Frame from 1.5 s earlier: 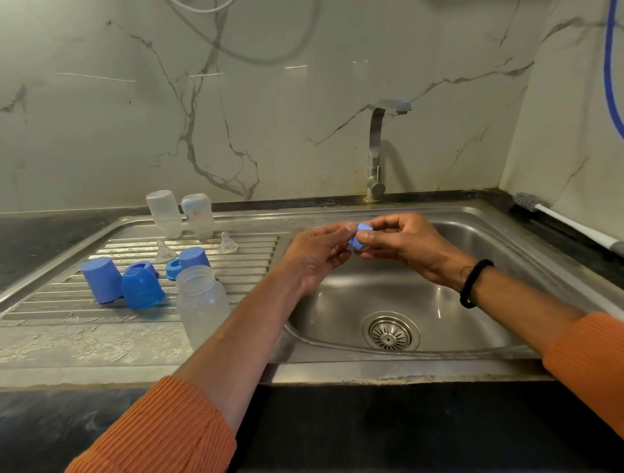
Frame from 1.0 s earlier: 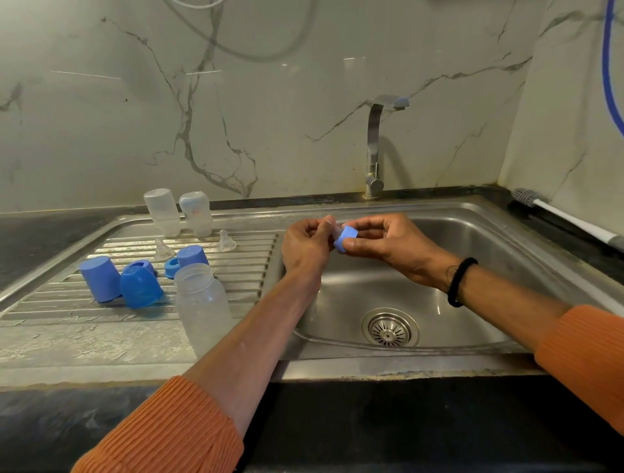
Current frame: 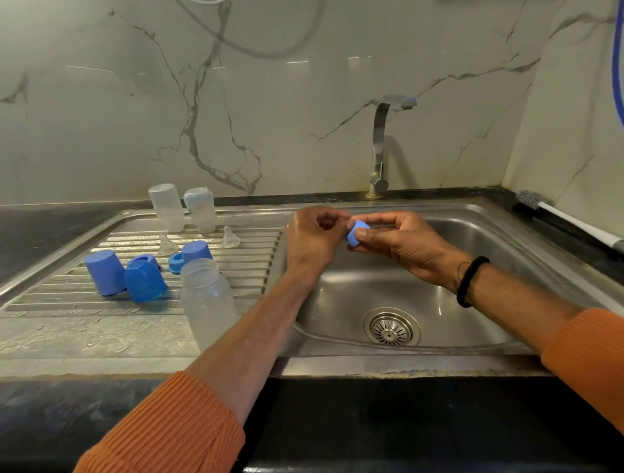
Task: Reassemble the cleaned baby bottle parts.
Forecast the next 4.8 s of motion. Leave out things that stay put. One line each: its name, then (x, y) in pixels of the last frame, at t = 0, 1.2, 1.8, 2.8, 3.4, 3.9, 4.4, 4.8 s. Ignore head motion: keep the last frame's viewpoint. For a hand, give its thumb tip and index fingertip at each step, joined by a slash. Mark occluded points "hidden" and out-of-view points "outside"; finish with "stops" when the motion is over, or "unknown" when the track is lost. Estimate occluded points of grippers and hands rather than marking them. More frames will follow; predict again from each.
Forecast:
periwinkle blue collar ring: (358, 232) (365, 227) (359, 229) (364, 232) (334, 234) (312, 244) (347, 223) (361, 229)
clear silicone nipple: hidden (355, 217) (348, 216) (358, 217) (347, 226) (332, 238) (367, 221) (379, 226)
clear plain baby bottle: (208, 302) (208, 302) (208, 302) (208, 302) (208, 302) (208, 302) (312, 241) (329, 238)
left hand: (351, 221)/(348, 217) (359, 216)/(358, 214) (350, 210)/(353, 218) (356, 217)/(357, 218) (342, 239)/(335, 207) (244, 310)/(179, 261) (327, 269)/(306, 222) (343, 259)/(327, 221)
right hand: (358, 235)/(354, 224) (352, 243)/(363, 217) (350, 247)/(361, 219) (354, 243)/(360, 217) (328, 248)/(335, 221) (317, 260)/(319, 234) (350, 231)/(345, 208) (366, 244)/(360, 216)

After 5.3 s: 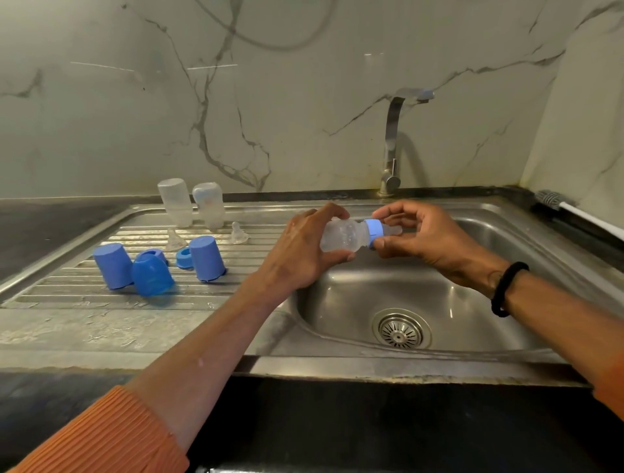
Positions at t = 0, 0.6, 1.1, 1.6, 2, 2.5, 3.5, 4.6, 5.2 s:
periwinkle blue collar ring: (373, 232) (380, 234) (381, 239) (377, 234) (379, 234) (371, 225) (377, 236) (342, 207) (102, 229)
clear silicone nipple: (392, 230) (395, 234) (396, 236) (397, 234) (397, 233) (391, 222) (392, 237) (359, 195) (98, 208)
clear plain baby bottle: (341, 237) (346, 237) (353, 245) (347, 239) (349, 239) (345, 234) (349, 240) (321, 222) (99, 275)
left hand: (356, 256)/(345, 218) (362, 259)/(354, 218) (367, 257)/(368, 222) (361, 256)/(358, 210) (363, 257)/(359, 218) (360, 252)/(354, 210) (361, 260)/(359, 220) (343, 239)/(322, 201) (124, 259)/(118, 237)
right hand: (377, 247)/(377, 221) (383, 207)/(381, 245) (387, 205)/(375, 238) (381, 227)/(380, 235) (390, 202)/(378, 232) (381, 229)/(381, 222) (381, 211)/(383, 248) (380, 184)/(364, 219) (182, 259)/(190, 215)

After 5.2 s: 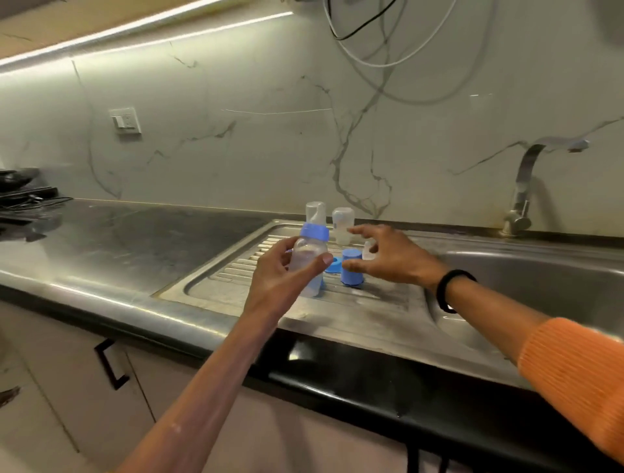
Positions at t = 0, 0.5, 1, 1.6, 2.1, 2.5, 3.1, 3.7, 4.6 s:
periwinkle blue collar ring: (315, 232) (348, 224) (477, 241) (494, 252) (478, 245) (481, 252) hidden hidden hidden
clear silicone nipple: (316, 217) (350, 211) (492, 231) (513, 250) (498, 246) hidden hidden hidden hidden
clear plain baby bottle: (308, 263) (341, 259) (453, 255) (462, 252) (445, 246) (449, 252) (439, 254) (465, 273) (255, 213)
periwinkle blue bottle cap: (352, 267) (407, 261) (531, 271) (549, 269) (525, 243) (505, 251) (486, 252) (494, 243) (244, 176)
left hand: (333, 254)/(316, 239) (336, 232)/(356, 252) (463, 270)/(451, 238) (477, 267)/(463, 240) (451, 229)/(433, 233) (450, 232)/(439, 242) (447, 233)/(437, 241) (473, 259)/(469, 267) (260, 214)/(245, 202)
right hand: (344, 263)/(348, 231) (406, 253)/(414, 245) (533, 261)/(546, 270) (553, 251)/(561, 263) (546, 248)/(533, 237) (528, 263)/(515, 242) (512, 260)/(498, 242) (511, 229)/(504, 234) (250, 186)/(262, 194)

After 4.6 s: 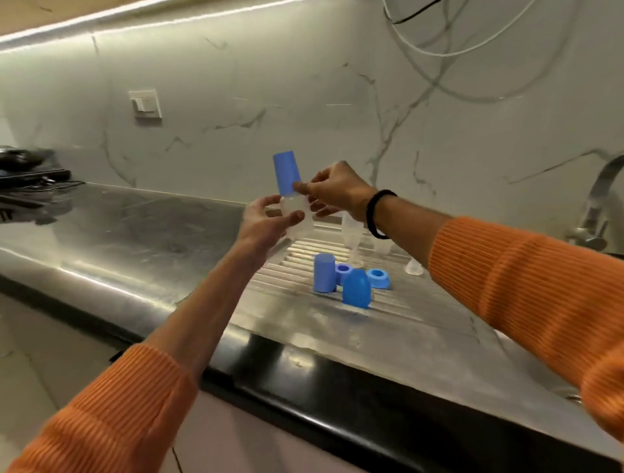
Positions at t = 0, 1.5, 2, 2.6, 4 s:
clear plain baby bottle: (297, 216) (264, 220) stops
periwinkle blue bottle cap: (287, 173) (262, 189) stops
clear printed baby bottle: (385, 232) (385, 232) (382, 232) (501, 243) (576, 318)
left hand: (302, 218)/(283, 202) (350, 215)/(346, 196) (373, 227)/(365, 215) (478, 236)/(477, 232) outside/(578, 289)
right hand: (293, 185)/(305, 195) (422, 214)/(415, 208) (374, 230)/(386, 212) (513, 226)/(528, 220) (588, 312)/(593, 282)

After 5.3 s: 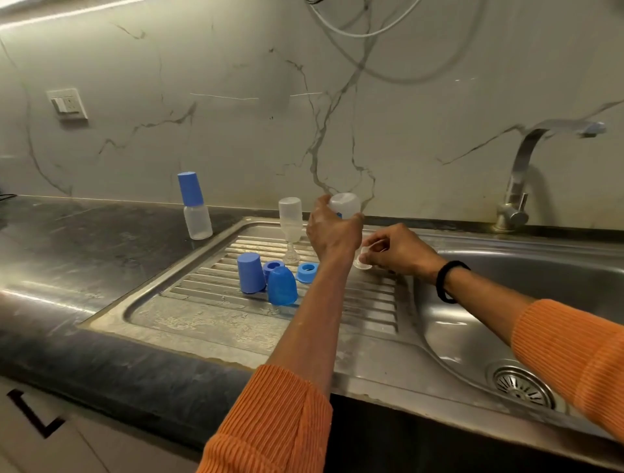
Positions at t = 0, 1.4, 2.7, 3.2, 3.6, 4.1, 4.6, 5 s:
clear printed baby bottle: (345, 211) (385, 205) (392, 266) (349, 255) (348, 241) (406, 278) (439, 290) (437, 288)
bright blue collar ring: (307, 272) (444, 239) (433, 240) (369, 223) (349, 199) (432, 245) (464, 256) (457, 252)
clear silicone nipple: (363, 258) (366, 259) (366, 259) (366, 259) (363, 260) (460, 256) (501, 258) (494, 256)
left hand: (360, 212)/(331, 198) (396, 193)/(369, 197) (446, 224)/(430, 230) (381, 213)/(367, 215) (355, 194)/(340, 195) (440, 238)/(428, 240) (478, 249)/(458, 263) (472, 247)/(451, 257)
right hand: (358, 257)/(363, 249) (449, 248)/(441, 227) (429, 255)/(437, 210) (368, 248)/(379, 207) (358, 257)/(363, 251) (459, 259)/(465, 251) (486, 272)/(498, 250) (480, 268)/(487, 242)

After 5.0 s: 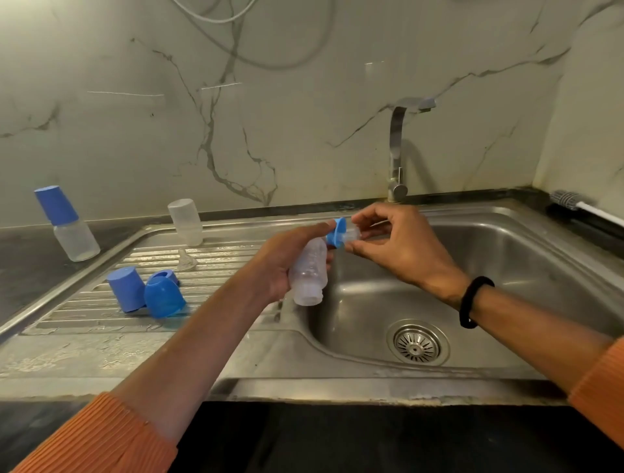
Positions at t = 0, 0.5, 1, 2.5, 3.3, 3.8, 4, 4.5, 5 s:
clear printed baby bottle: (308, 271) (302, 268) (304, 270) (317, 277) (314, 279) (316, 240) (321, 258) (324, 262) (327, 260)
bright blue collar ring: (337, 232) (326, 229) (331, 230) (345, 234) (355, 228) (361, 220) (363, 221) (359, 223) (353, 221)
clear silicone nipple: (351, 232) (388, 215) (402, 257) (355, 232) (352, 224) (350, 218) (351, 218) (348, 217) (343, 209)
left hand: (337, 226)/(328, 238) (327, 220)/(319, 228) (334, 223)/(331, 229) (344, 227)/(335, 242) (348, 229)/(350, 230) (345, 208)/(348, 207) (348, 206)/(354, 208) (348, 206)/(349, 211) (334, 194)/(340, 206)
right hand: (346, 245)/(351, 220) (389, 212)/(382, 204) (399, 265)/(395, 255) (352, 234)/(356, 226) (357, 225)/(357, 226) (359, 196)/(350, 216) (361, 197)/(352, 214) (360, 198)/(346, 215) (357, 205)/(344, 211)

